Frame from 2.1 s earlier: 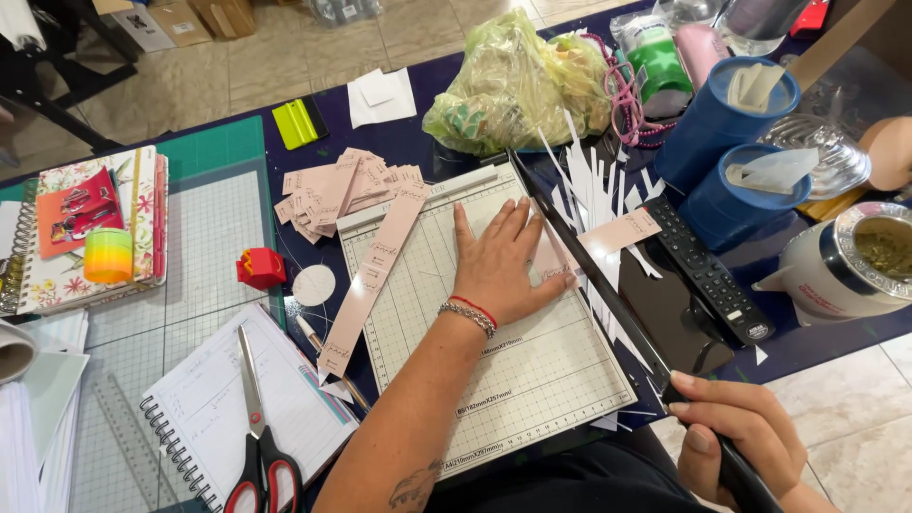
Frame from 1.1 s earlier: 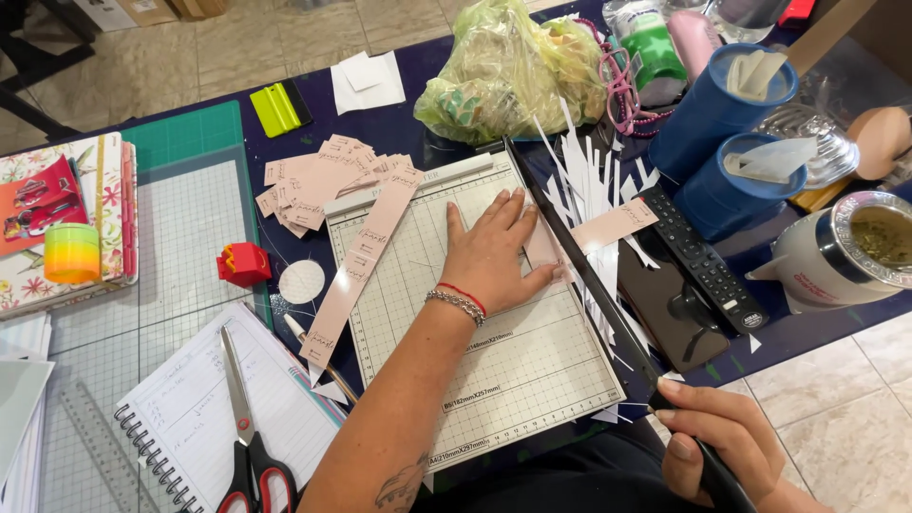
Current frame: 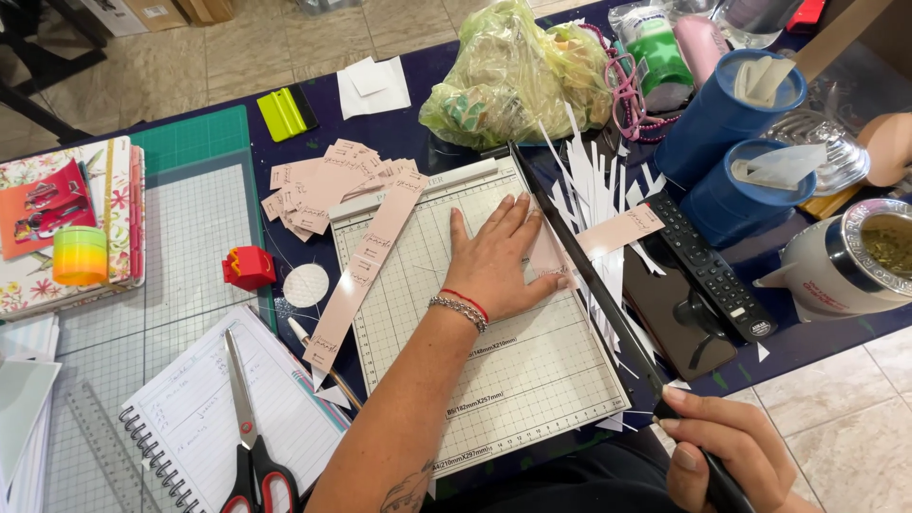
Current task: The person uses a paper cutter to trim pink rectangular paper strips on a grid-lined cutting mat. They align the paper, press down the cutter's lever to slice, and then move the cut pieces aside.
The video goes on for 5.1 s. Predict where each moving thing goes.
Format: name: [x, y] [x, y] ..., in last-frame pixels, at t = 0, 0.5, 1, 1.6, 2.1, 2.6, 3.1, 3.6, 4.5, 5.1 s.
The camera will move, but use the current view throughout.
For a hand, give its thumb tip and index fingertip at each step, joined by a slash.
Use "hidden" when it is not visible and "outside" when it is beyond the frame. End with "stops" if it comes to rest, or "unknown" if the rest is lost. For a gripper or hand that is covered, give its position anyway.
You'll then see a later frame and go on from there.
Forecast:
black paper cutter lever: [630, 342] [624, 345] [621, 343] [627, 339] [629, 338] [626, 339] [627, 340] [624, 343] [660, 343] [713, 299]
short pink paper strip: [543, 251] [543, 250] [544, 250] [542, 249] [542, 248] [544, 249] [548, 249] [546, 250] [545, 270] [565, 324]
left hand: [572, 277]/[540, 208] [568, 274]/[539, 210] [567, 278]/[539, 212] [571, 276]/[540, 210] [568, 274]/[540, 209] [569, 275]/[541, 211] [574, 277]/[542, 213] [571, 278]/[542, 213] [538, 267]/[520, 232] [562, 302]/[546, 249]
right hand: [688, 432]/[667, 427] [682, 435]/[664, 431] [675, 445]/[659, 439] [686, 434]/[663, 427] [693, 431]/[671, 426] [687, 435]/[668, 431] [688, 445]/[669, 431] [677, 450]/[662, 436] [710, 421]/[699, 412] [767, 305]/[753, 313]

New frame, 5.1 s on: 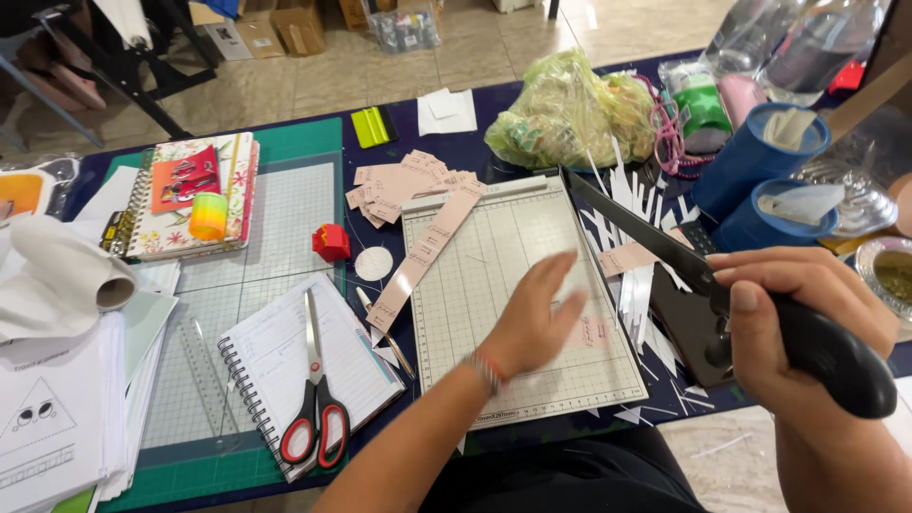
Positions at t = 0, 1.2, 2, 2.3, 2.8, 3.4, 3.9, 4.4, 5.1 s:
black paper cutter lever: [701, 274] [718, 274] [706, 294] [706, 294] [706, 294] [706, 294] [706, 294] [699, 289] [670, 338]
short pink paper strip: [587, 313] [555, 330] [544, 374] [539, 374] [531, 373] [523, 340] [579, 302] [585, 260] [583, 258]
left hand: [586, 291]/[577, 252] [602, 376]/[553, 405] [524, 424]/[524, 382] [513, 423]/[514, 383] [512, 426]/[474, 359] [540, 435]/[512, 377] [567, 331]/[587, 292] [594, 280]/[579, 229] [594, 280]/[576, 230]
right hand: [740, 278]/[733, 288] [749, 250]/[732, 267] [621, 337]/[623, 305] [632, 318]/[627, 305] [709, 428]/[693, 423] [663, 371]/[652, 344] [592, 387]/[576, 330] [720, 408]/[808, 322] [711, 425]/[726, 411]

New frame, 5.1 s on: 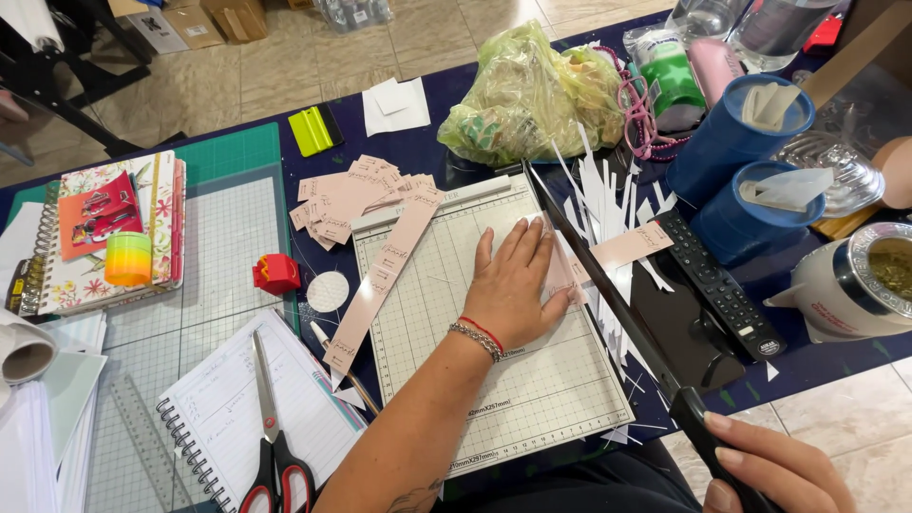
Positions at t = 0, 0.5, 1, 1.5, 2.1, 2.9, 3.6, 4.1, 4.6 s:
black paper cutter lever: [661, 370] [656, 370] [656, 369] [655, 371] [655, 370] [648, 376] [637, 375] [635, 385] [635, 385]
short pink paper strip: [559, 265] [558, 264] [557, 264] [558, 266] [558, 264] [561, 268] [564, 267] [558, 308] [479, 430]
left hand: [573, 290]/[549, 233] [572, 286]/[549, 228] [571, 288]/[548, 233] [570, 287]/[549, 231] [572, 288]/[550, 232] [581, 290]/[554, 234] [584, 291]/[557, 239] [580, 329]/[567, 268] [482, 432]/[491, 421]
right hand: [713, 472]/[729, 456] [709, 471]/[716, 455] [715, 466]/[719, 451] [708, 467]/[709, 451] [710, 468]/[710, 453] [695, 479]/[699, 461] [681, 489]/[693, 471] [716, 397]/[689, 372] [657, 259]/[640, 256]

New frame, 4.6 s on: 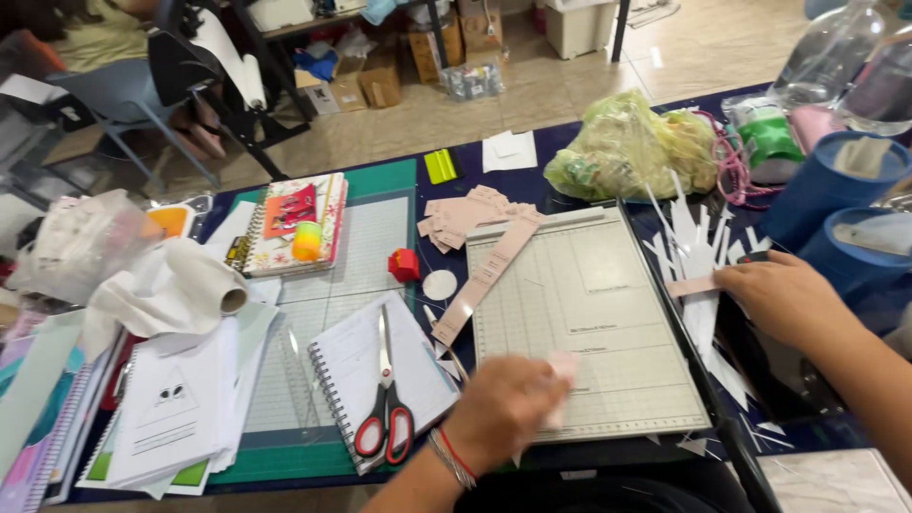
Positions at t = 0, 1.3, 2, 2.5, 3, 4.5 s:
black paper cutter lever: [705, 392] [705, 392] [763, 327] hidden hidden [785, 306]
short pink paper strip: [557, 385] [470, 215] stops
short pink paper strip: [698, 284] [622, 319] [631, 310] [631, 310] [648, 306] [656, 292]
left hand: [559, 389]/[568, 381] [609, 342]/[628, 300] [610, 335]/[604, 282] [606, 333]/[610, 284] [656, 338]/[640, 281] [647, 228]/[643, 229]
right hand: [742, 296]/[724, 291] [769, 492]/[740, 405] [807, 404]/[873, 375] unknown

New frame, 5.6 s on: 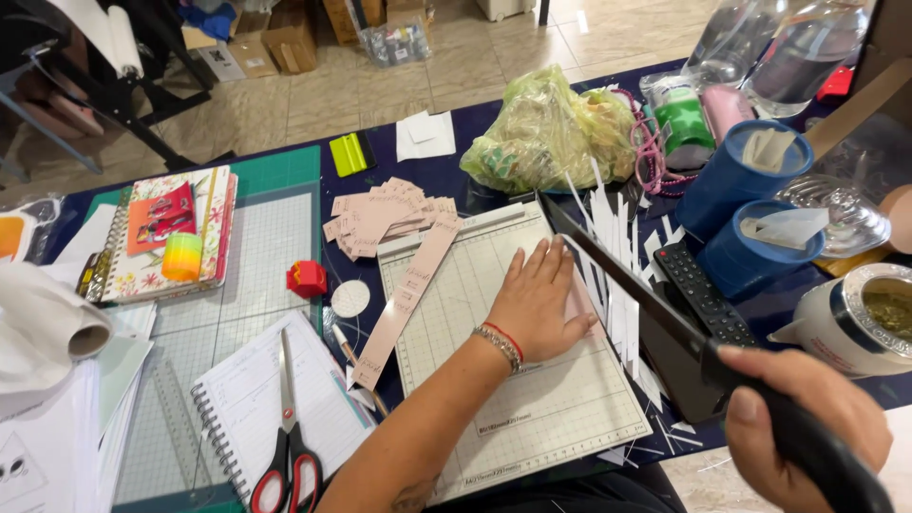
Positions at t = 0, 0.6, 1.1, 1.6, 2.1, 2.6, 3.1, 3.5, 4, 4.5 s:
black paper cutter lever: [691, 339] [657, 365] [654, 366] [653, 370] [653, 370] [652, 362] stops
right hand: [744, 392]/[731, 356] [711, 478]/[713, 435] [708, 486]/[711, 440] [707, 488]/[710, 445] [705, 484]/[710, 451] [708, 470]/[708, 434] [709, 474]/[708, 437] [709, 472]/[708, 436] [708, 472]/[707, 435] [711, 467]/[714, 437]

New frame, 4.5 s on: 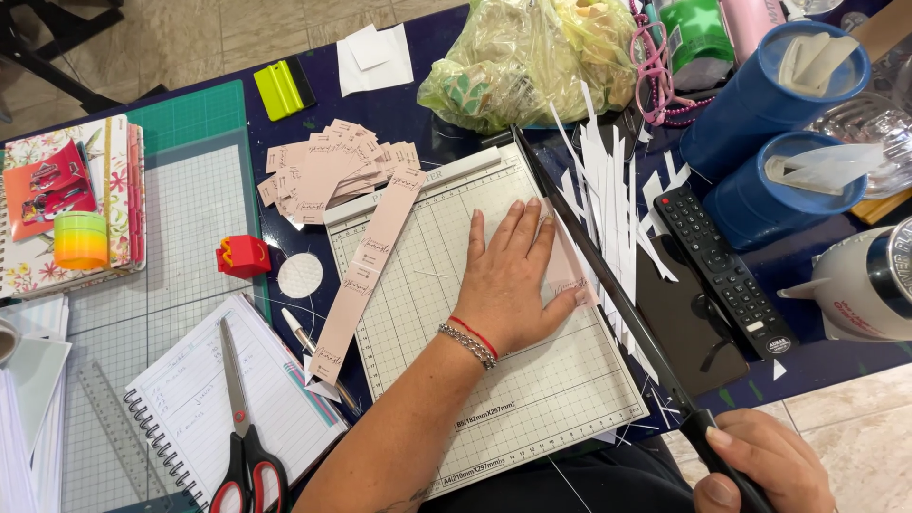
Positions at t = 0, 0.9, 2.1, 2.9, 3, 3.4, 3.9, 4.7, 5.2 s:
black paper cutter lever: [648, 342] [646, 346] [671, 362] [685, 365] [696, 354] [745, 300] [751, 282] [753, 288] [750, 296]
short pink paper strip: [561, 258] [561, 259] [547, 302] [542, 327] [540, 335] [509, 360] [531, 347] [531, 347] hidden
left hand: [586, 289]/[553, 217] [587, 291]/[553, 217] [503, 309]/[503, 248] [577, 370]/[539, 298] [568, 401]/[532, 333] [603, 420]/[519, 365] [556, 165]/[575, 172] [630, 230]/[617, 217] [606, 202]/[602, 200]
right hand: [718, 467]/[721, 429] [710, 464]/[712, 434] [719, 448]/[729, 414] [723, 424]/[722, 392] [742, 406]/[736, 376] [808, 299]/[785, 279] [825, 283]/[795, 268] [824, 282]/[795, 265] [815, 289]/[793, 269]

